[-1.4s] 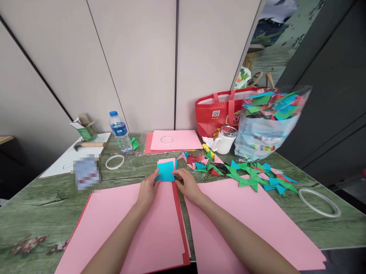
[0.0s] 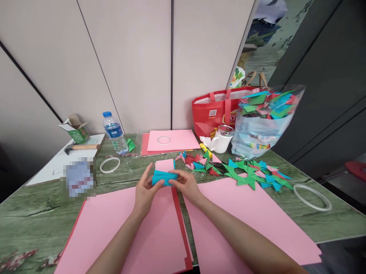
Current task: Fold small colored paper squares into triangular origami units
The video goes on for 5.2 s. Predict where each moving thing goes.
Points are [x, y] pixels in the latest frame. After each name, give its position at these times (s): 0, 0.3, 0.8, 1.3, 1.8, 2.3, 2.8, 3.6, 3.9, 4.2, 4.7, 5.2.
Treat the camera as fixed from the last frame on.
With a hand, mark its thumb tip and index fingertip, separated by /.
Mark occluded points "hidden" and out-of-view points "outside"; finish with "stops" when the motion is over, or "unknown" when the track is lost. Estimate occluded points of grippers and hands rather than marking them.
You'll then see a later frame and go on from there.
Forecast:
blue paper square: [165, 178] [165, 180] [165, 180] [166, 182] [166, 182] [167, 183] [168, 184] stops
left hand: [163, 180]/[152, 164] [162, 181]/[160, 174] [162, 181]/[161, 177] [164, 182]/[162, 178] [162, 181]/[162, 178] [163, 181]/[163, 179] [165, 183]/[165, 180] [164, 182]/[164, 180] [164, 182]/[165, 180] [165, 183]/[166, 181] [167, 184]/[168, 181] [172, 189]/[170, 186]
right hand: [170, 181]/[168, 173] [171, 181]/[169, 174] [171, 181]/[170, 175] [171, 180]/[170, 177] [171, 180]/[169, 177] [172, 180]/[170, 178] [171, 181]/[169, 179] [172, 180]/[170, 179] [172, 180]/[169, 178] [171, 181]/[170, 182] stops

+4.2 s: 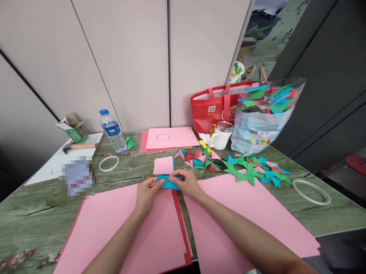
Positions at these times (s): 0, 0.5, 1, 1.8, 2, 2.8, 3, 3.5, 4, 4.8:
left hand: [164, 181]/[165, 179] [166, 182]/[167, 178] [171, 186]/[169, 184] [172, 193]/[174, 192] [171, 192]/[174, 186] [170, 187]/[171, 182] [170, 187]/[170, 183] [167, 185]/[166, 178] [167, 187]/[169, 179] [164, 180]/[159, 169]
right hand: [170, 178]/[169, 180] [171, 177]/[171, 180] [170, 178]/[171, 180] [170, 183]/[174, 179] [170, 182]/[174, 180] [169, 189]/[170, 182] [170, 190]/[172, 184] [174, 183]/[171, 174] [170, 187]/[170, 174] [172, 181]/[174, 175]

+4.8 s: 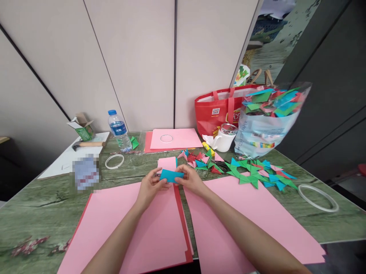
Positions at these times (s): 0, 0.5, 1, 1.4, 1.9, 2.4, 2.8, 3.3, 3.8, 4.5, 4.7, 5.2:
left hand: [167, 178]/[162, 168] [168, 180]/[164, 170] [167, 181]/[161, 164] [165, 180]/[168, 175] [161, 179]/[163, 176] [167, 185]/[166, 166] [165, 179]/[166, 178] [164, 177]/[166, 171] [164, 177]/[166, 174] stops
right hand: [175, 180]/[177, 174] [168, 196]/[170, 184] [171, 181]/[170, 171] [175, 176]/[174, 178] [176, 187]/[173, 180] [176, 176]/[175, 178] [173, 180]/[173, 182] [172, 180]/[171, 174] [173, 181]/[171, 174] [173, 180]/[172, 174] [172, 180]/[173, 173] [172, 180]/[172, 176]

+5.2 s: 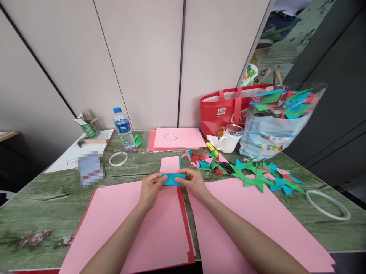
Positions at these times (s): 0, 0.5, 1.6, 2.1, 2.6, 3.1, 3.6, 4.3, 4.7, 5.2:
left hand: [168, 177]/[169, 175] [169, 177]/[170, 177] [169, 177]/[173, 175] [178, 187]/[177, 183] [176, 186]/[177, 181] [176, 187]/[175, 168] [176, 189]/[178, 184] [175, 186]/[176, 182] [173, 186]/[174, 180] [171, 185]/[173, 174]
right hand: [176, 180]/[175, 175] [176, 178]/[174, 176] [177, 176]/[176, 180] [176, 178]/[176, 180] [177, 177]/[176, 179] [178, 178]/[177, 180] [176, 178]/[175, 181] [174, 186]/[175, 175] [176, 188]/[176, 179] [181, 181]/[177, 174]

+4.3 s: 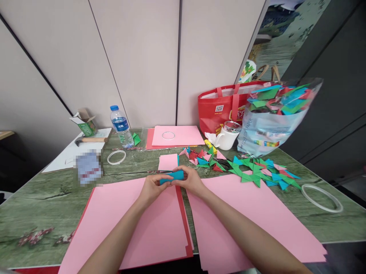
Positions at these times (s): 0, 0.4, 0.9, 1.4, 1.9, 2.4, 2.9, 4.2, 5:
blue paper square: [172, 177] [171, 178] [170, 176] [167, 170] [170, 175] [173, 186] [172, 172] stops
left hand: [173, 183]/[174, 180] [171, 183]/[172, 177] [169, 182]/[171, 172] [164, 177]/[167, 167] [166, 178]/[168, 169] [169, 177]/[170, 168] [168, 176]/[163, 161] [170, 178]/[161, 159] [168, 176]/[168, 174]
right hand: [172, 183]/[173, 172] [174, 185]/[174, 176] [179, 178]/[175, 172] [185, 166]/[184, 163] [180, 169]/[174, 168] [172, 181]/[171, 176] [177, 175]/[176, 161] [171, 183]/[173, 171] [170, 182]/[175, 177]

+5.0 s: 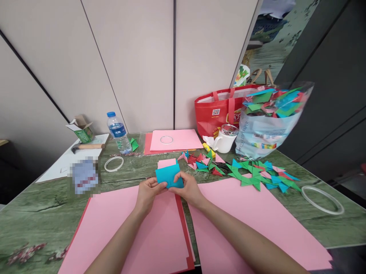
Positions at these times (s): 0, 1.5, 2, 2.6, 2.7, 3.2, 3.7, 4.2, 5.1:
blue paper square: [169, 177] [167, 178] [169, 184] [173, 177] [173, 177] [169, 175] [170, 173] [170, 172] [163, 179]
left hand: [167, 183]/[167, 180] [164, 183]/[164, 180] [167, 185]/[167, 183] [168, 184]/[168, 170] [168, 183]/[170, 176] [165, 183]/[164, 174] [167, 185]/[167, 176] [169, 186]/[168, 175] [161, 207]/[158, 183]
right hand: [170, 189]/[174, 184] [174, 189]/[169, 185] [170, 190]/[167, 181] [174, 181]/[171, 173] [174, 181]/[170, 173] [175, 187]/[168, 181] [172, 184]/[175, 181] [173, 181]/[177, 179] [169, 198]/[170, 192]

